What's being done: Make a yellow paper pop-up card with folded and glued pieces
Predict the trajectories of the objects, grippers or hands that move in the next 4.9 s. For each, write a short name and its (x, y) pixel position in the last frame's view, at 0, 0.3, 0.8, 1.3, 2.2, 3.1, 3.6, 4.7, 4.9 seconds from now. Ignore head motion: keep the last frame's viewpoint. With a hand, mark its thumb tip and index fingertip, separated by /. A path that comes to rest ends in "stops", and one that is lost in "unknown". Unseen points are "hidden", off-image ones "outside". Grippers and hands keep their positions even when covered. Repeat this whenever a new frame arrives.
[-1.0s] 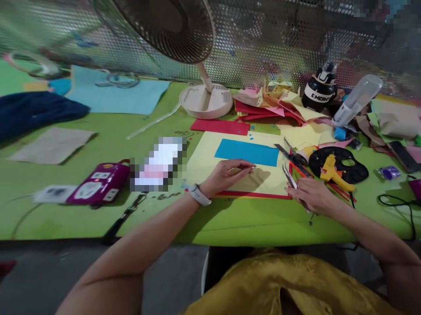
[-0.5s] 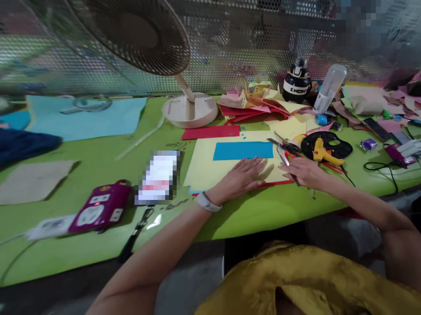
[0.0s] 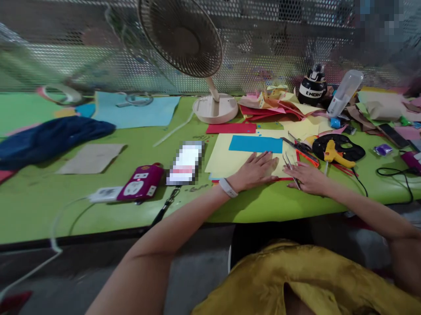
yellow paper sheet: (245, 157) (246, 156) (250, 158) (254, 160) (251, 162) (250, 162) (248, 163) (271, 163) (268, 168)
blue paper strip: (256, 144) (256, 144) (251, 143) (246, 137) (244, 142) (244, 133) (239, 130) stops
metal tweezers: (291, 171) (285, 169) (288, 171) (292, 169) (292, 146) stops
left hand: (277, 177)/(276, 159) (276, 178)/(276, 160) (273, 172)/(272, 154) (270, 168)/(271, 151) (273, 192)/(274, 168) (271, 193)/(275, 169) (263, 189)/(274, 179) (226, 176)/(241, 166) (237, 181)/(247, 181)
right hand: (286, 185)/(279, 170) (277, 181)/(273, 163) (283, 188)/(276, 170) (285, 184)/(278, 167) (264, 164)/(256, 157) (261, 151)/(256, 139) (292, 171)/(281, 165) (299, 161)/(285, 152) (286, 177)/(278, 170)

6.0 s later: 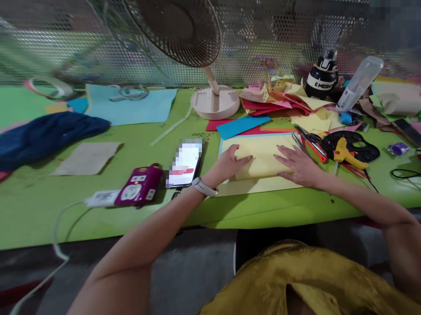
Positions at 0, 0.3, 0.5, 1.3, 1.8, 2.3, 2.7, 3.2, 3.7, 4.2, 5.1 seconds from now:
left hand: (253, 157)/(243, 150) (255, 157)/(250, 142) (273, 180)/(277, 163) (275, 198)/(274, 168) (273, 195)/(273, 165) (272, 194)/(271, 165) (269, 194)/(271, 163) (269, 192)/(270, 163) (269, 192)/(271, 163) (271, 197)/(272, 165) (274, 199)/(272, 163)
right hand: (277, 174)/(271, 157) (277, 175)/(270, 161) (278, 177)/(271, 161) (283, 185)/(272, 160) (284, 182)/(273, 158) (281, 183)/(273, 162) (277, 184)/(270, 163) (276, 183)/(270, 163) (275, 183)/(270, 163) (276, 182)/(271, 162) (265, 197)/(276, 164)

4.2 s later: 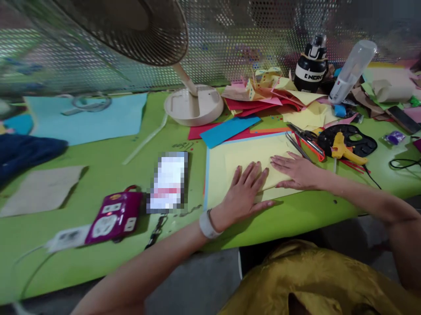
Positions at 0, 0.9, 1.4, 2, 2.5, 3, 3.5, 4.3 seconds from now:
left hand: (271, 203)/(269, 169) (274, 204)/(268, 166) (248, 217)/(250, 179) (291, 179)/(273, 187) (254, 187)/(233, 196) (245, 171)/(239, 159) (264, 181)/(264, 161) unknown
right hand: (275, 187)/(267, 165) (264, 205)/(272, 166) (283, 201)/(286, 163) (283, 194)/(287, 159) (283, 194)/(287, 158) (273, 177)/(278, 144) (273, 176)/(275, 143) (310, 144)/(302, 136)

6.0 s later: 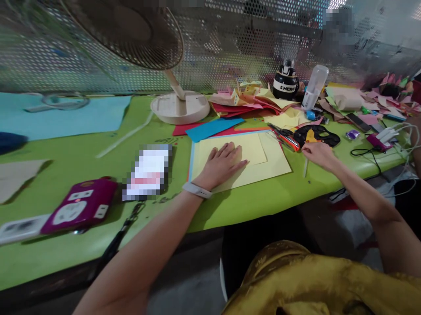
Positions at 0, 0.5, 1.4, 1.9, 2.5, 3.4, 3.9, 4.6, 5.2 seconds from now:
orange utility knife: (289, 142) (289, 142) (302, 148) (293, 150) (291, 153) (291, 156) (288, 157) (284, 159) (279, 160)
right hand: (305, 150)/(302, 151) (312, 145)/(312, 147) (307, 150)/(308, 147) (293, 153)/(295, 149) (293, 156)/(295, 152) (291, 159)/(294, 154) (288, 160)/(288, 153) (289, 160)/(284, 155) (283, 163)/(279, 156)

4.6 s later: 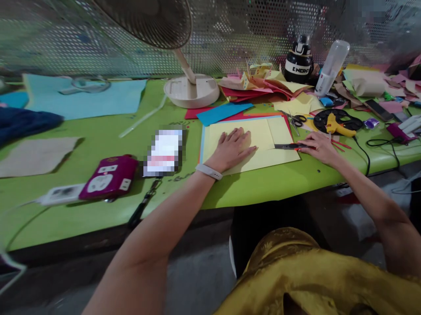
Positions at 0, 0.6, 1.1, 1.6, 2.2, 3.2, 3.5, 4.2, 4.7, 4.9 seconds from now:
yellow paper sheet: (243, 137) (243, 137) (244, 136) (253, 133) stops
orange utility knife: (293, 146) (288, 147) (286, 145) (294, 143) (292, 144) (283, 147) stops
left hand: (254, 147)/(249, 133) (254, 146)/(248, 132) (255, 146)/(248, 133) (266, 142)/(257, 128) (259, 143)/(250, 130) (259, 143)/(250, 130) (258, 141)/(250, 128) (242, 143)/(241, 131) stops
right hand: (298, 148)/(293, 142) (292, 150)/(288, 144) (290, 148)/(287, 141) (298, 145)/(295, 139) (296, 147)/(292, 141) (286, 151)/(284, 145) (287, 151)/(285, 145) (283, 150)/(281, 144) (289, 149)/(287, 144) (286, 149)/(284, 144)

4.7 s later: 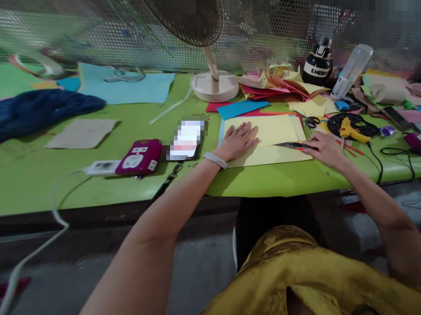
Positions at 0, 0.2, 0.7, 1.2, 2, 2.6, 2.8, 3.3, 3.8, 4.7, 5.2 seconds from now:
orange utility knife: (295, 145) (293, 146) (283, 147) (286, 146) (278, 147) (275, 148) (271, 149) (268, 149) (258, 158) (321, 135) (321, 135)
right hand: (300, 149)/(298, 144) (297, 149)/(296, 144) (287, 150)/(286, 144) (291, 150)/(290, 145) (282, 151)/(280, 146) (277, 152)/(276, 146) (275, 153)/(274, 148) (270, 153)/(269, 148) (268, 161)/(265, 155) (285, 149)/(280, 134) (282, 141)/(282, 143)

